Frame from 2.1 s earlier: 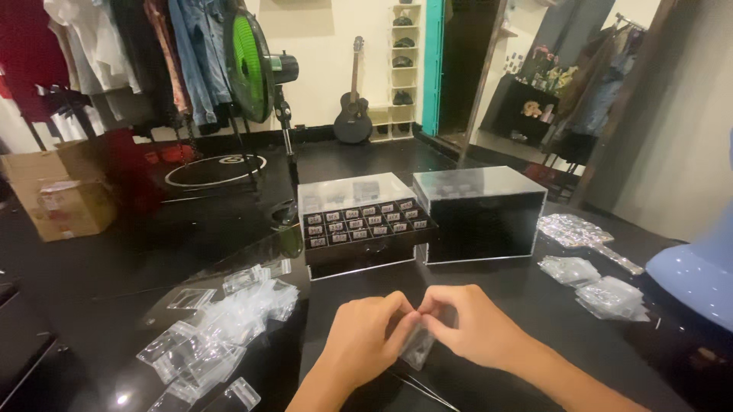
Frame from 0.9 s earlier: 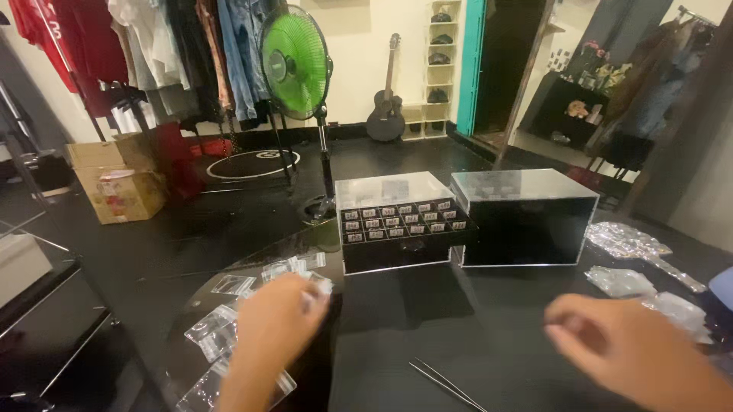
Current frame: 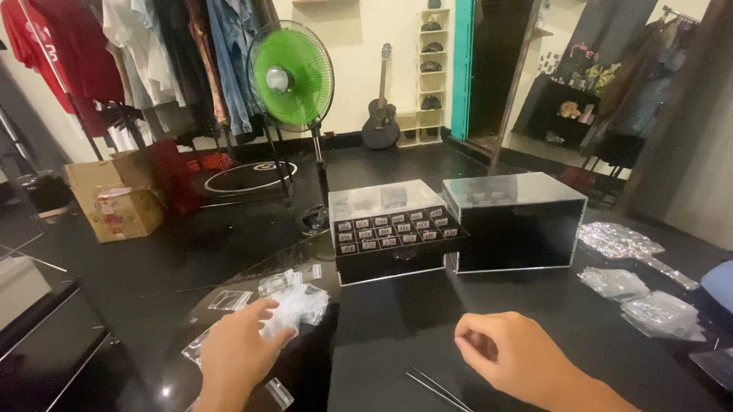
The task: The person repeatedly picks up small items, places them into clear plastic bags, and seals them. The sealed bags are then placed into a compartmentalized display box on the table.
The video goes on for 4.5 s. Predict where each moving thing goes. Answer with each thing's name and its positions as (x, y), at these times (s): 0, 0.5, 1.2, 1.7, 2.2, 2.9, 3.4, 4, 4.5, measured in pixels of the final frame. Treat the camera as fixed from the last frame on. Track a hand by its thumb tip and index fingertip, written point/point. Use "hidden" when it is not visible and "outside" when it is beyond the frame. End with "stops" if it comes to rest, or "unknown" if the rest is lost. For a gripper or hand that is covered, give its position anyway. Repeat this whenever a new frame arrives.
small clear zip bag: (273, 323) (382, 317) (439, 329) (443, 343) (442, 350) (441, 348) (442, 347) (436, 337) (434, 339)
left hand: (292, 330)/(277, 309) (386, 333)/(381, 306) (458, 348)/(455, 311) (441, 327)/(448, 325) (437, 328)/(442, 335) (438, 334)/(438, 335) (443, 335)/(445, 323) (457, 351)/(445, 322) (455, 357)/(448, 322)
right hand: (464, 344)/(468, 355) (433, 345)/(430, 350) (455, 318)/(447, 320) (454, 327)/(447, 327) (452, 333)/(450, 337) (448, 337)/(448, 340) (446, 346)/(449, 341) (451, 333)/(457, 337) (453, 339)/(457, 339)

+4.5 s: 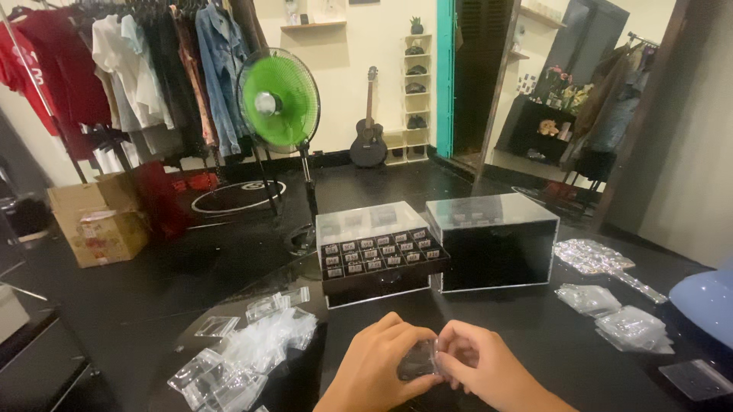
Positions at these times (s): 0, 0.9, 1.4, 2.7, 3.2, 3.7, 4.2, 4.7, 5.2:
small clear zip bag: (419, 360) (409, 343) (408, 343) (424, 356) (427, 366) (427, 368) (426, 361) (424, 359) (424, 351)
left hand: (439, 378)/(431, 343) (422, 356)/(414, 336) (423, 357)/(415, 336) (435, 351)/(417, 336) (422, 348)/(417, 347) (421, 347)/(419, 351) (419, 343)/(416, 350) (417, 340)/(412, 351) (417, 332)/(413, 343)
right hand: (438, 360)/(441, 359) (403, 254)/(395, 265) (395, 259)/(396, 263) (436, 339)/(429, 344) (432, 347)/(432, 352) (431, 345)/(430, 353) (434, 342)/(436, 352) (435, 339)/(435, 347) (441, 332)/(440, 339)

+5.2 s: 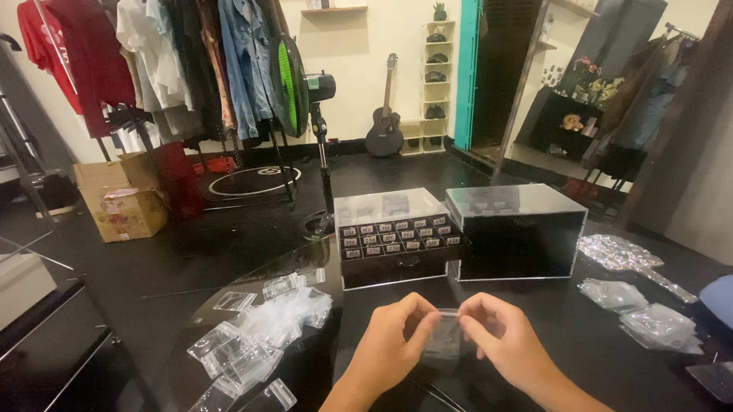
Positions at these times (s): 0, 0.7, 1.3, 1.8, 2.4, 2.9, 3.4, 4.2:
small clear zip bag: (443, 336) (445, 342) (444, 345) (447, 350) (447, 356) (593, 262) hidden hidden
left hand: (438, 317)/(433, 327) (433, 325)/(431, 332) (436, 325)/(443, 331) (440, 334)/(439, 336) (441, 332)/(433, 336) (427, 329)/(438, 322) (430, 328)/(419, 345) (291, 308)/(275, 294)
right hand: (460, 319)/(459, 326) (459, 322)/(459, 333) (452, 327)/(450, 335) (449, 331)/(454, 346) (451, 333)/(453, 343) (600, 261)/(612, 259) (608, 270)/(618, 258) (491, 322)/(501, 334)

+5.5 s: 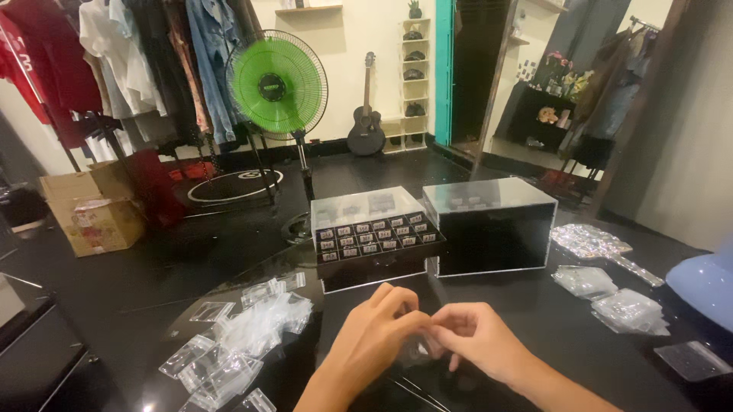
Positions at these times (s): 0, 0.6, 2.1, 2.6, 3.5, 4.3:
small clear zip bag: (419, 344) (420, 332) (407, 326) (399, 316) (405, 326) (426, 342)
left hand: (411, 326)/(421, 327) (441, 347)/(426, 316) (415, 330)/(411, 315) (410, 323)/(402, 305) (415, 332)/(409, 316) (413, 322)/(410, 328)
right hand: (426, 331)/(422, 336) (431, 332)/(427, 332) (390, 234)/(385, 239) (385, 232)/(390, 233) (419, 319)/(414, 324) (421, 320)/(421, 325)

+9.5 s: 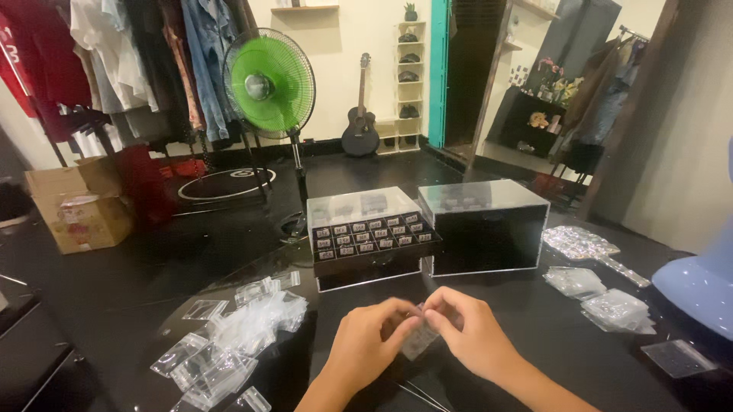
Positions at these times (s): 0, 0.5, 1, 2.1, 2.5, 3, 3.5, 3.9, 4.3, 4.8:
small clear zip bag: (418, 335) (421, 325) (423, 315) hidden hidden hidden hidden hidden hidden hidden
small clear zip bag: hidden hidden hidden hidden hidden (251, 327) (256, 322) (384, 334) (427, 317) (424, 317)
left hand: (418, 323)/(418, 320) (421, 336)/(417, 325) (420, 325)/(418, 305) (382, 327)/(356, 351) (266, 336)/(257, 318) (259, 339)/(252, 312) (263, 329)/(259, 306) (368, 310)/(363, 297) (420, 305)/(424, 301) (411, 318)/(409, 327)
right hand: (429, 313)/(428, 324) (430, 308)/(429, 316) (433, 303)/(433, 307) (527, 265)/(532, 282) (442, 341)/(456, 348) (443, 344)/(457, 352) (438, 351)/(452, 357) (412, 344)/(400, 328) (438, 314)/(433, 309) (441, 297)/(446, 311)

